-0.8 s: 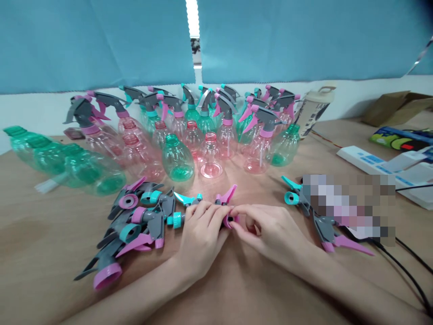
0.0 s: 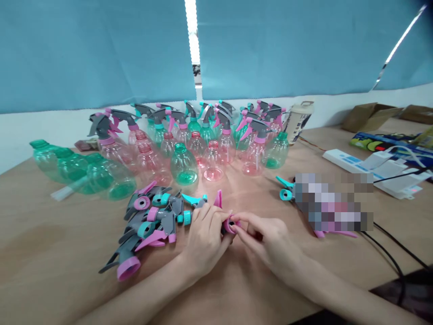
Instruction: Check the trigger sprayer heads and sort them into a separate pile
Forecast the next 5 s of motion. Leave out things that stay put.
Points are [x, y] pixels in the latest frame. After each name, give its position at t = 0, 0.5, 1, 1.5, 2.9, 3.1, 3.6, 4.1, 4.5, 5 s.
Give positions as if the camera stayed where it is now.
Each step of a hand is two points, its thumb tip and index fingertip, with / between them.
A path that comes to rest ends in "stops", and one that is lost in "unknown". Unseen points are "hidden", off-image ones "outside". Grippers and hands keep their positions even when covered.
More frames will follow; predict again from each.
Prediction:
grey trigger sprayer head with pink collar: [225, 222] [230, 225] [233, 227] [182, 238] [180, 231] stops
grey trigger sprayer head with teal collar: [290, 193] [290, 193] [290, 193] [290, 193] [291, 191] [286, 192] [244, 222] [236, 224] [234, 223] [228, 214]
small white ring gasket: hidden hidden hidden hidden hidden hidden [245, 222] [240, 224] [237, 220] [230, 212]
left hand: [234, 224]/[232, 222] [239, 229]/[239, 220] [240, 238]/[238, 224] [177, 256]/[178, 237] [263, 251]/[265, 247] [269, 245]/[271, 245] [243, 227]/[248, 215] [236, 229]/[241, 218] [237, 226]/[236, 218] [226, 221]/[231, 207]
right hand: [236, 229]/[230, 224] [244, 234]/[237, 225] [242, 245]/[231, 233] [176, 248]/[179, 245] [292, 198]/[291, 185] [283, 197]/[285, 195] [263, 240]/[243, 232] [245, 216]/[240, 211] [241, 220]/[228, 215] [233, 224]/[216, 212]

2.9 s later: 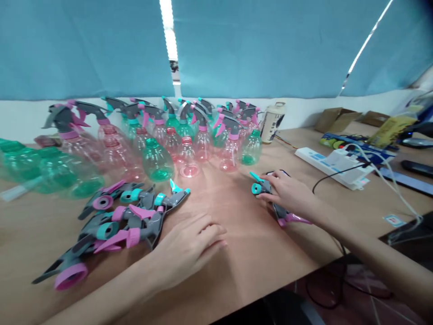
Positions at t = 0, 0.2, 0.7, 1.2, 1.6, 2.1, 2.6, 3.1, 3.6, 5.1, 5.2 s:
grey trigger sprayer head with teal collar: [262, 188] [257, 189] [210, 217] [202, 219] [200, 218] [196, 210] [197, 211] [194, 209] [193, 207] [195, 211] [195, 211]
small white ring gasket: hidden hidden [209, 217] [203, 218] [200, 215] [197, 208] [198, 208] hidden hidden hidden [206, 177]
left hand: [223, 243]/[226, 240] [231, 238]/[234, 238] [209, 222]/[214, 211] [201, 224]/[206, 213] [201, 221]/[201, 213] [194, 218]/[199, 203] [197, 218]/[203, 204] [197, 215]/[198, 222] [193, 215]/[196, 219] [193, 217]/[203, 207] [193, 218]/[203, 204]
right hand: [260, 194]/[261, 182] [253, 193]/[256, 192] [222, 233]/[204, 226] [207, 211]/[203, 206] [203, 215]/[191, 211] [194, 218]/[181, 208] [196, 213]/[184, 207] [196, 215]/[190, 208] [196, 210]/[188, 205] [214, 198]/[202, 201] [219, 180]/[212, 182]

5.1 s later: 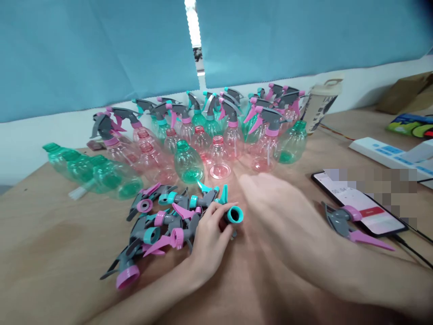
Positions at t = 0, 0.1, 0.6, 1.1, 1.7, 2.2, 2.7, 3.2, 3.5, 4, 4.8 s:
grey trigger sprayer head with teal collar: [231, 216] [231, 215] [235, 215] [235, 216] [235, 217] [237, 220] [237, 222] [237, 222] [240, 221] [239, 225] [167, 215]
grey trigger sprayer head with pink collar: [344, 222] [344, 222] [344, 222] [344, 222] [344, 222] [344, 222] [344, 222] [344, 222] [344, 222] [344, 222] [347, 236]
small white ring gasket: hidden [251, 186] [237, 214] [237, 216] [236, 216] [239, 220] [240, 220] [241, 220] [241, 221] [213, 220] [168, 219]
left hand: [230, 224]/[241, 213] [230, 224]/[241, 210] [238, 225]/[243, 211] [238, 225]/[243, 212] [239, 225]/[240, 214] [241, 228]/[242, 229] [242, 228]/[242, 229] [244, 229]/[244, 226] [245, 230]/[249, 220] [243, 229]/[244, 229] [167, 228]/[175, 208]
right hand: [261, 210]/[247, 214] [267, 190]/[261, 195] [240, 208]/[240, 205] [246, 208]/[242, 208] [247, 209]/[240, 211] [255, 215]/[231, 208] [254, 216]/[231, 208] [258, 215]/[232, 213] [259, 213]/[245, 220] [255, 221]/[239, 226] [336, 237]/[330, 229]

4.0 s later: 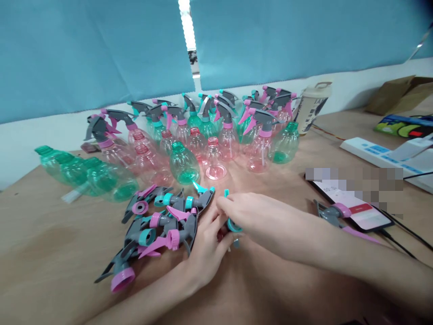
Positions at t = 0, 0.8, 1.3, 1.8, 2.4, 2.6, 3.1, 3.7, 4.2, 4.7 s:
grey trigger sprayer head with teal collar: [233, 225] [163, 217] [157, 213] [151, 223] stops
grey trigger sprayer head with pink collar: [334, 217] [336, 234] [331, 231] [315, 230] [250, 247] [253, 243] [254, 221] [249, 208] [236, 212] [235, 213]
small white ring gasket: [208, 221] [163, 221] hidden hidden [151, 224] stops
left hand: [237, 229]/[239, 228] [162, 229]/[170, 209] [161, 244]/[165, 221] [111, 287]/[120, 271] [229, 257]/[226, 238] [251, 247]/[238, 235] [252, 229]/[245, 208] [243, 216]/[249, 199] [238, 217]/[239, 214] [234, 220]/[235, 217]
right hand: [249, 220]/[232, 226] [326, 233]/[320, 226] [305, 237]/[313, 227] [306, 255]/[303, 237] [266, 257]/[260, 237] [251, 254]/[242, 214] [248, 230]/[247, 214] [247, 236]/[246, 208] [251, 242]/[238, 214] [251, 232]/[240, 211]

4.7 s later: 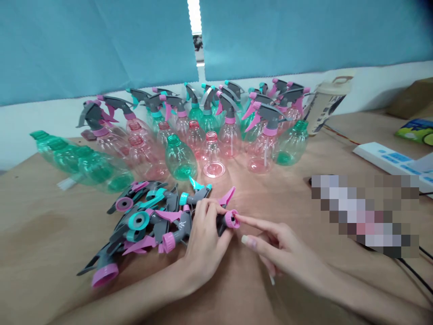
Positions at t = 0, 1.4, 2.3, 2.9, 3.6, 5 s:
grey trigger sprayer head with pink collar: [227, 218] [226, 219] [228, 222] [232, 225] [233, 219] [222, 221]
left hand: [227, 223]/[228, 220] [225, 221]/[228, 221] [228, 225]/[231, 226] [231, 228]/[234, 229] [233, 224]/[233, 224] [220, 218]/[224, 222]
right hand: [242, 241]/[233, 214] [262, 220]/[238, 218] [253, 230]/[234, 224] [241, 229]/[244, 233] [241, 231]/[245, 234] [237, 319]/[233, 227]

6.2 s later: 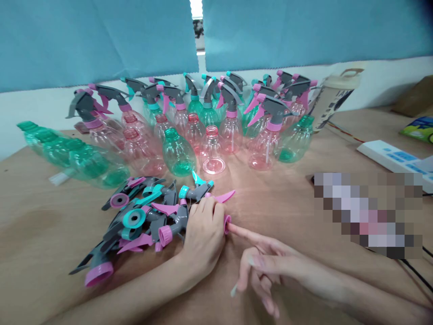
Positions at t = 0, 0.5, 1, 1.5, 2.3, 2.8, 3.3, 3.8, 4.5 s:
grey trigger sprayer head with pink collar: [224, 219] [224, 217] [227, 210] [227, 211] [235, 212] [234, 211] [236, 212] [236, 214] [229, 212]
left hand: [219, 213]/[221, 221] [218, 215]/[223, 217] [227, 220]/[234, 214] [228, 214]/[232, 206] [238, 216]/[243, 204] [236, 215]/[243, 203] [240, 218]/[245, 203] [240, 220]/[245, 206] [234, 216]/[234, 208]
right hand: [248, 257]/[228, 223] [256, 221]/[232, 223] [249, 235]/[235, 212] [240, 284]/[236, 214] [243, 241]/[234, 217] [241, 243]/[239, 212] [243, 240]/[237, 213] [241, 230]/[242, 215] [236, 247]/[235, 214]

